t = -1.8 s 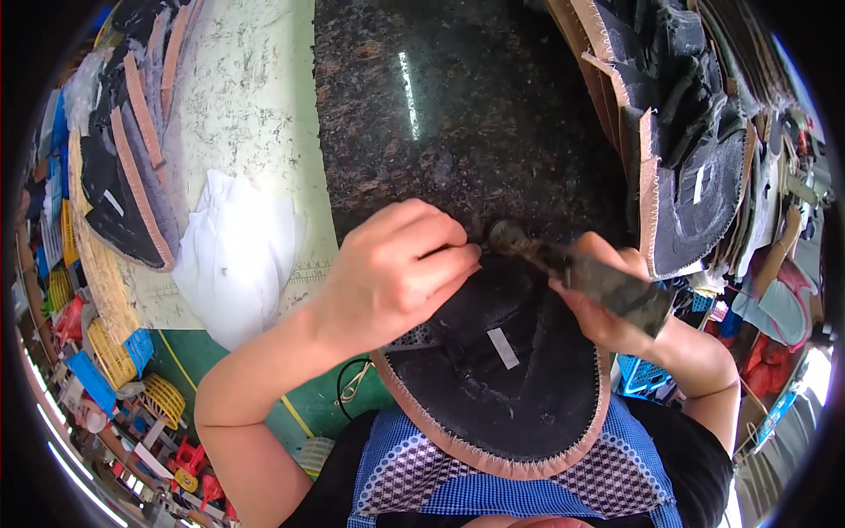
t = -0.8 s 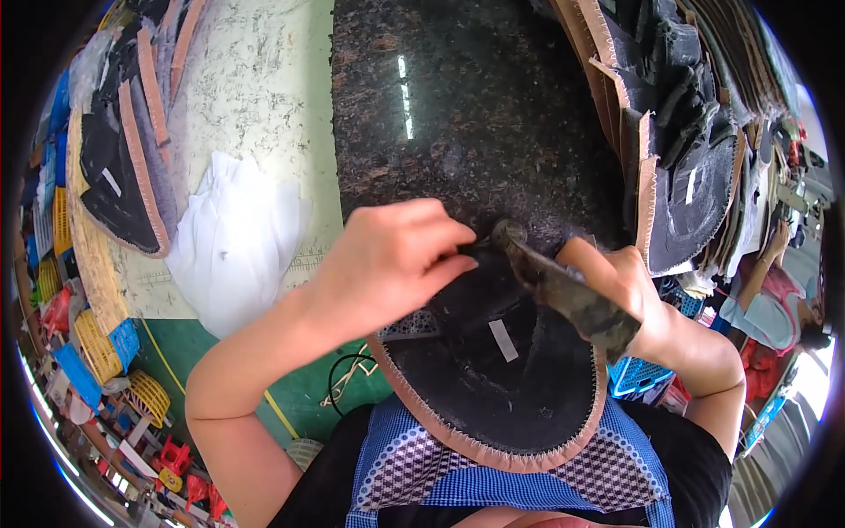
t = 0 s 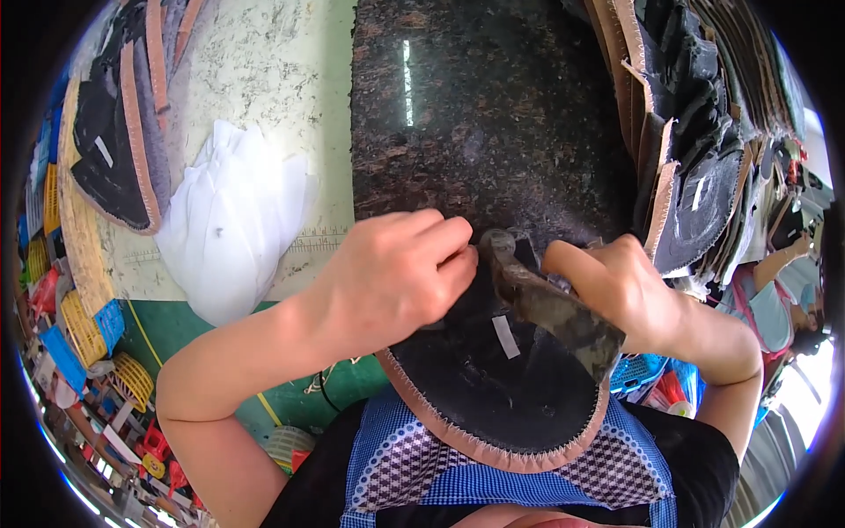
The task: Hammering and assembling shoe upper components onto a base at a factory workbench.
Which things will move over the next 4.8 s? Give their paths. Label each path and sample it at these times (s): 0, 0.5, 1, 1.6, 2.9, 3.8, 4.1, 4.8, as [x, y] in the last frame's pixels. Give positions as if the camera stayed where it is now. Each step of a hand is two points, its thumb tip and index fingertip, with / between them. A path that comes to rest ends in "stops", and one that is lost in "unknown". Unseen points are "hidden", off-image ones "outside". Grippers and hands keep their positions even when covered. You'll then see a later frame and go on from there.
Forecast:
metal cobbler's hammer: [548, 304] [563, 274] [530, 316] [553, 256] [514, 316] [674, 278] [788, 361] hidden
black shoe upper with tan trim: [502, 359] [497, 358] [497, 358] [501, 357] [507, 359] [508, 341] [694, 305] [704, 250]
left hand: [443, 273]/[456, 261] [437, 261]/[443, 251] [432, 274]/[438, 257] [435, 278]/[434, 259] [434, 291]/[435, 280] [457, 319]/[453, 304] [710, 226]/[746, 165] [697, 207]/[765, 151]
right hand: [555, 290]/[558, 261] [547, 293]/[544, 279] [541, 314]/[547, 278] [535, 293]/[532, 269] [514, 308]/[521, 284] [653, 289]/[632, 307] [778, 354]/[759, 351] unknown

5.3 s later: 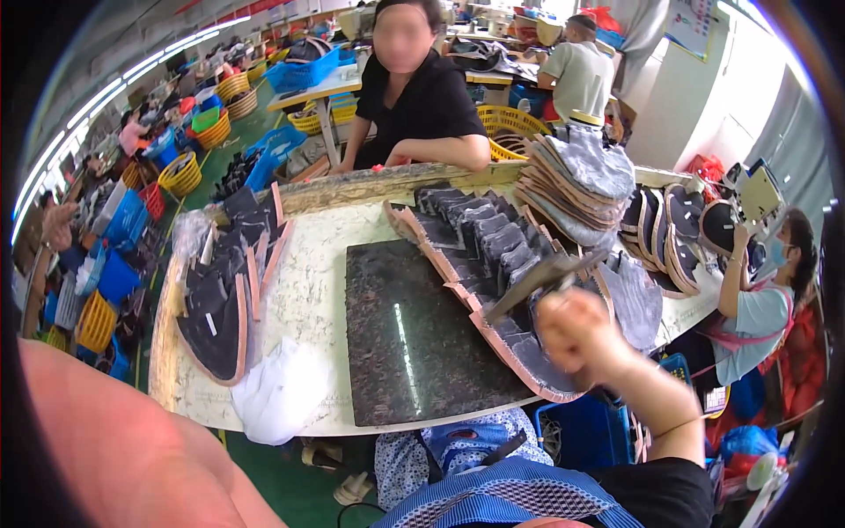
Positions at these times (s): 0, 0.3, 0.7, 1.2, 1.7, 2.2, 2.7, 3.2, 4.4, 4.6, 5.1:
metal cobbler's hammer: [548, 280] [431, 381] [435, 371] [439, 366] [355, 299] [276, 258] [334, 300] [471, 339] [518, 394] [521, 393] [520, 406]
black shoe upper with tan trim: [215, 327] [215, 327] [215, 327] [215, 328] [217, 343] [209, 398] [304, 403] [412, 431] [448, 448] stops
right hand: [547, 303]/[549, 323] [428, 397]/[443, 411] [427, 390]/[434, 399] [430, 386]/[445, 390] [343, 326]/[356, 325] [262, 287]/[273, 279] [338, 302]/[315, 327] [453, 379]/[444, 363] [489, 428]/[507, 399] [493, 422]/[506, 402] [495, 430]/[511, 410]

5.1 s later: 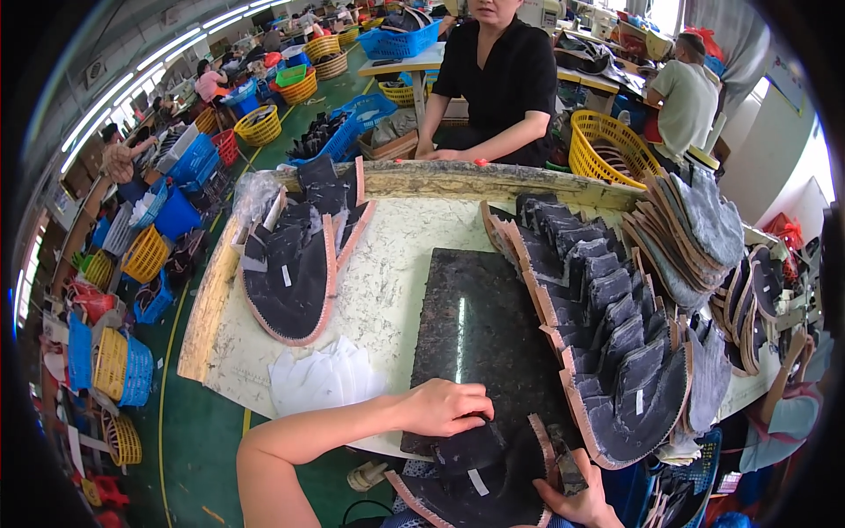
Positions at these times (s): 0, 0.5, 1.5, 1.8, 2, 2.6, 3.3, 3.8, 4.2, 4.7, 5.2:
metal cobbler's hammer: [568, 465] [582, 469] [525, 470] [526, 472] [525, 474] [527, 475] [527, 469] [527, 469] [524, 469] [527, 458] [551, 463]
black shoe upper with tan trim: [481, 486] [484, 483] [475, 472] [475, 470] [476, 469] [476, 469] [476, 476] stops
right hand: [535, 482]/[558, 466] [564, 474]/[571, 466] [522, 487]/[520, 460] [524, 476]/[525, 468] [524, 475]/[525, 469] [525, 480]/[526, 469] [522, 477]/[526, 465] [522, 480]/[524, 465] [517, 482]/[520, 465] [530, 471]/[516, 452] [540, 471]/[538, 466]

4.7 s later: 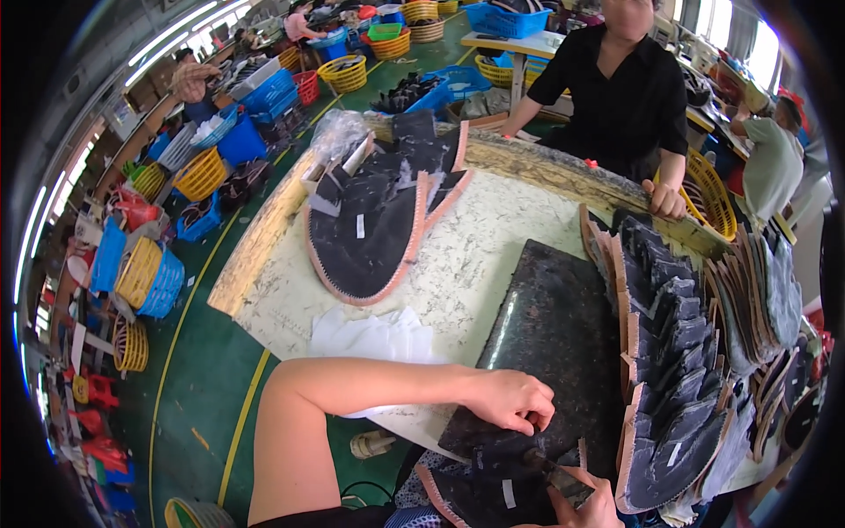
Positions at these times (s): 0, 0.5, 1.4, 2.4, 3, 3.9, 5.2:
metal cobbler's hammer: [561, 478] [580, 488] [600, 460] [585, 452] [581, 457] [562, 446] [604, 416]
left hand: [530, 435]/[535, 428] [526, 423]/[534, 417] [513, 428]/[522, 420] [509, 437]/[520, 425] [506, 439]/[515, 432] [515, 431]/[521, 421] [505, 434]/[517, 426]
right hand: [559, 491]/[553, 469] [567, 493]/[567, 488] [568, 465]/[572, 459] [564, 463]/[567, 455] [562, 465]/[568, 452] [565, 467]/[574, 451] [585, 449]/[584, 435]

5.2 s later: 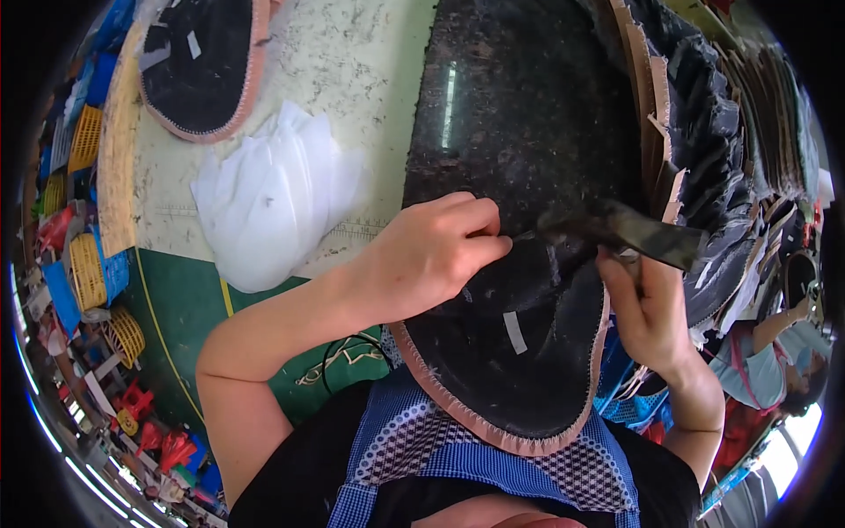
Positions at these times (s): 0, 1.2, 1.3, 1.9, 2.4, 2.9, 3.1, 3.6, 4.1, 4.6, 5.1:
metal cobbler's hammer: [623, 231] [567, 275] [530, 326] [559, 271] [548, 293] [540, 298] [551, 289] [527, 315] [722, 252] [649, 249] [581, 140]
black shoe upper with tan trim: [508, 346] [506, 360] [508, 363] [516, 361] [521, 359] [523, 361] [524, 357] [524, 352] [519, 272] outside outside
black shoe upper with tan trim: [201, 59] [201, 59] [201, 59] [201, 59] [201, 59] [201, 59] [201, 59] [201, 59] [201, 59] [201, 59] [162, 49]
left hand: [485, 261]/[499, 247] [446, 284]/[457, 272] [447, 280]/[453, 265] [451, 283]/[452, 264] [454, 282]/[451, 267] [449, 286]/[450, 269] [460, 286]/[458, 272] [451, 297]/[445, 286] [465, 227]/[450, 163] outside [119, 93]/[111, 98]
right hand: [601, 278]/[599, 258] [559, 302]/[566, 278] [556, 309]/[554, 288] [547, 296]/[549, 275] [546, 302]/[540, 279] [537, 301]/[540, 282] [547, 296]/[536, 286] [530, 311]/[534, 292] [702, 271]/[674, 279] [643, 278]/[615, 296] [562, 177]/[540, 191]

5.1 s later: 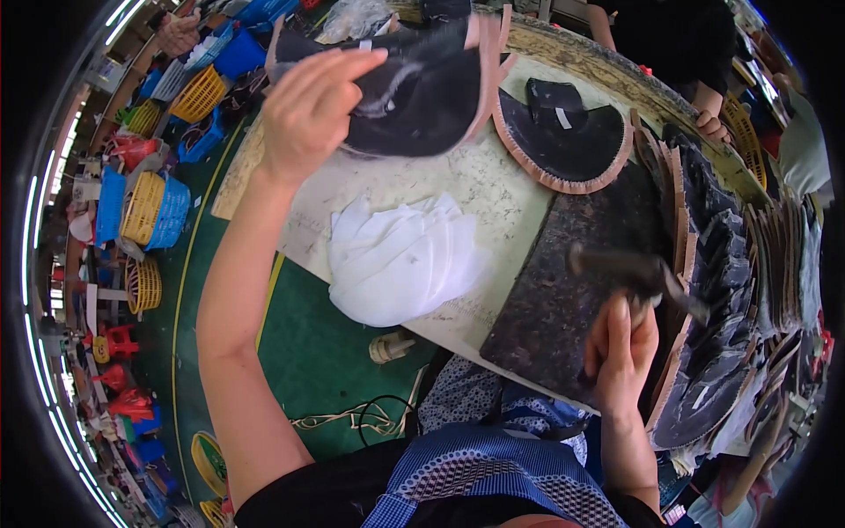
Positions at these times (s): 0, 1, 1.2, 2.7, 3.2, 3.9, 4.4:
metal cobbler's hammer: [636, 277] [540, 95] [679, 294] [629, 398] [613, 399] [624, 400] [596, 399]
black shoe upper with tan trim: [396, 95] [456, 367] [533, 371] [517, 433] [519, 434] stops
left hand: [340, 98]/[343, 99] [303, 261]/[326, 98] [514, 258]/[529, 244] [549, 352]/[560, 342] [544, 357]/[560, 346] [539, 360]/[554, 349] [532, 357]/[550, 351]
right hand: [621, 298]/[605, 306] [528, 108]/[521, 112] [692, 310]/[597, 299] [598, 402]/[603, 388] [593, 408]/[598, 392] [596, 404]/[610, 384] [598, 400]/[608, 386]

